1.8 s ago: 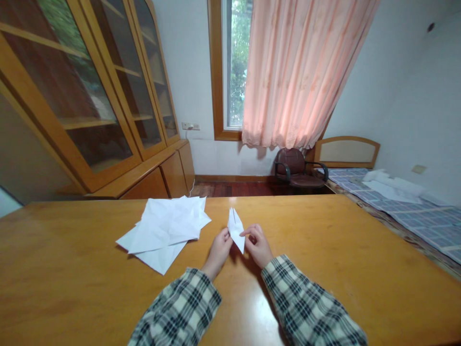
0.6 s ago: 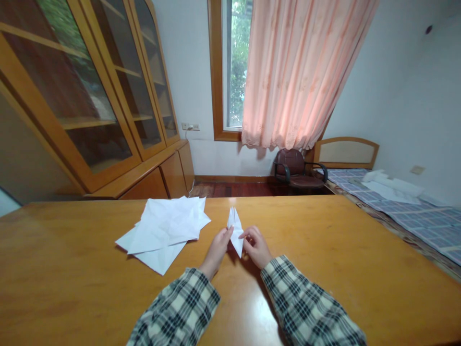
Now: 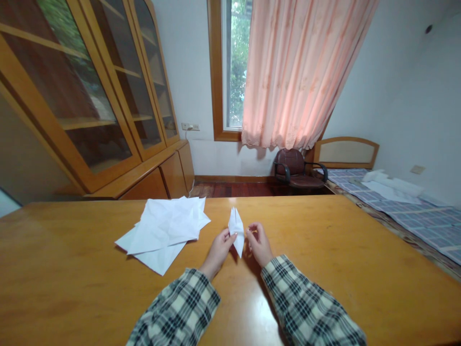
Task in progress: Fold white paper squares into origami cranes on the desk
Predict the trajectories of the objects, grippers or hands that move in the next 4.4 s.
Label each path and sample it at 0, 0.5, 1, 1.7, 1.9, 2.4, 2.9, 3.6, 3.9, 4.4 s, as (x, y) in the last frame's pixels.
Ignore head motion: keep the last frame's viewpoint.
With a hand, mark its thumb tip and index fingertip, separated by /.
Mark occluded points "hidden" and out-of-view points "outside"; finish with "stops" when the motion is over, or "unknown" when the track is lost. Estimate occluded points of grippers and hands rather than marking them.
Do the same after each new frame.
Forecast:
left hand: (239, 233)/(240, 232) (242, 237)/(244, 236) (243, 238)/(244, 235) (243, 238)/(244, 235) (243, 238)/(245, 236) (239, 235)/(241, 242) stops
right hand: (248, 230)/(247, 231) (246, 230)/(245, 241) (245, 231)/(245, 242) (245, 231)/(246, 243) (242, 234)/(247, 243) (242, 234)/(244, 243) (245, 232)/(243, 241) (248, 229)/(247, 243) stops

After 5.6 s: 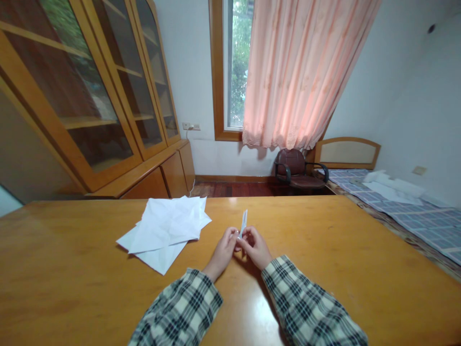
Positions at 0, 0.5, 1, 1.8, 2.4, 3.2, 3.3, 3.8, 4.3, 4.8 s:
right hand: (238, 239)/(241, 236) (242, 236)/(244, 230) (243, 236)/(246, 221) (245, 235)/(245, 228) (246, 235)/(243, 235) (247, 237)/(241, 237) (247, 238)/(240, 238) (244, 240)/(237, 236) (243, 233)/(246, 241) (243, 233)/(245, 241)

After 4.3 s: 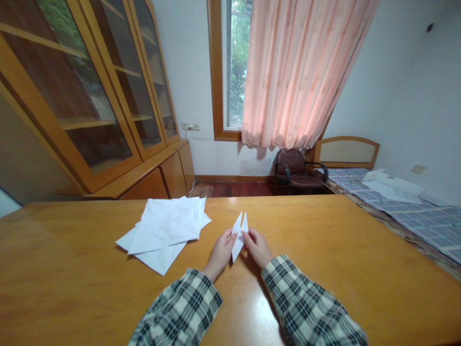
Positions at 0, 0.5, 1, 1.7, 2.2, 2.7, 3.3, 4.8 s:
white origami crane: (239, 235) (240, 235) (240, 236) (239, 236) (242, 239) (244, 238) (246, 242) (249, 255)
left hand: (239, 233)/(240, 235) (238, 232)/(239, 237) (238, 233)/(236, 240) (237, 232)/(236, 241) (239, 235)/(236, 245) (239, 235)/(240, 244) (244, 240)/(241, 252) (236, 235)/(237, 231)
right hand: (243, 232)/(245, 241) (243, 233)/(244, 241) (242, 234)/(242, 238) (241, 235)/(239, 236) (239, 236)/(236, 238) (243, 233)/(240, 237) (248, 229)/(246, 235) (239, 237)/(237, 242)

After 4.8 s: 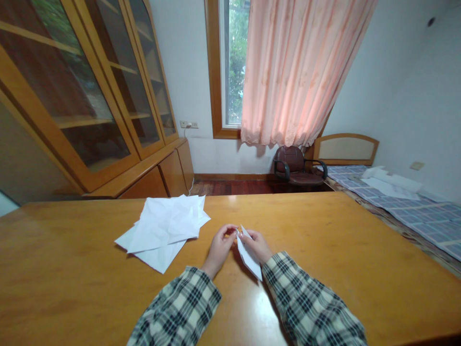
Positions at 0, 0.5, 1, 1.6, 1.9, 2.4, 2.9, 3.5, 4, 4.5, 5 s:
white origami crane: (249, 253) (249, 253) (249, 252) (250, 251) (250, 251) (249, 251) (242, 243) (240, 239) (243, 237) (238, 230) (242, 232)
left hand: (236, 233)/(237, 229) (236, 233)/(237, 233) (236, 234)/(239, 234) (238, 235)/(240, 235) (239, 235)/(238, 235) (238, 233)/(238, 236) (229, 227)/(231, 230) (234, 228)/(234, 234) (239, 233)/(237, 242) (234, 231)/(236, 228) (236, 231)/(238, 238)
right hand: (239, 235)/(237, 240) (240, 234)/(239, 239) (242, 232)/(238, 234) (242, 231)/(240, 234) (243, 230)/(242, 236) (241, 232)/(240, 235) (239, 235)/(238, 233) (243, 230)/(242, 232) (248, 226)/(247, 227) (248, 226)/(247, 231) (251, 223)/(252, 230)

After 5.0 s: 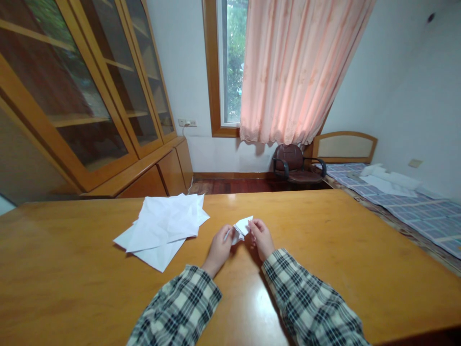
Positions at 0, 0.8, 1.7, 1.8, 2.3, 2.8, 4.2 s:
right hand: (250, 221)/(251, 227) (248, 223)/(245, 234) (252, 221)/(248, 230) (251, 221)/(249, 231) (252, 221)/(248, 230) (251, 221)/(250, 231) (258, 215)/(258, 230)

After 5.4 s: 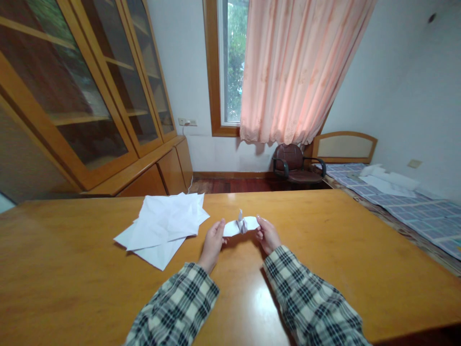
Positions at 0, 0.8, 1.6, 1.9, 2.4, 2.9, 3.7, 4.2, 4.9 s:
white origami crane: (241, 226) (269, 205) (272, 203) stops
creased white paper square: (168, 218) (168, 218) (168, 218) (168, 218) (168, 218) (168, 218) (167, 220) (161, 218) (200, 194)
left hand: (224, 221)/(227, 231) (216, 219)/(220, 232) (216, 219)/(219, 231) (216, 220)/(219, 231) (215, 219)/(219, 231) (215, 220)/(217, 230) (195, 228)/(188, 217) (186, 231)/(189, 221) (200, 226)/(208, 206)
right hand: (257, 216)/(260, 226) (275, 214)/(275, 213) (281, 214)/(279, 206) (286, 213)/(283, 207) (291, 211)/(289, 209) (293, 209)/(293, 205) (289, 207)/(288, 205) (288, 208)/(287, 204) (281, 209)/(279, 205)

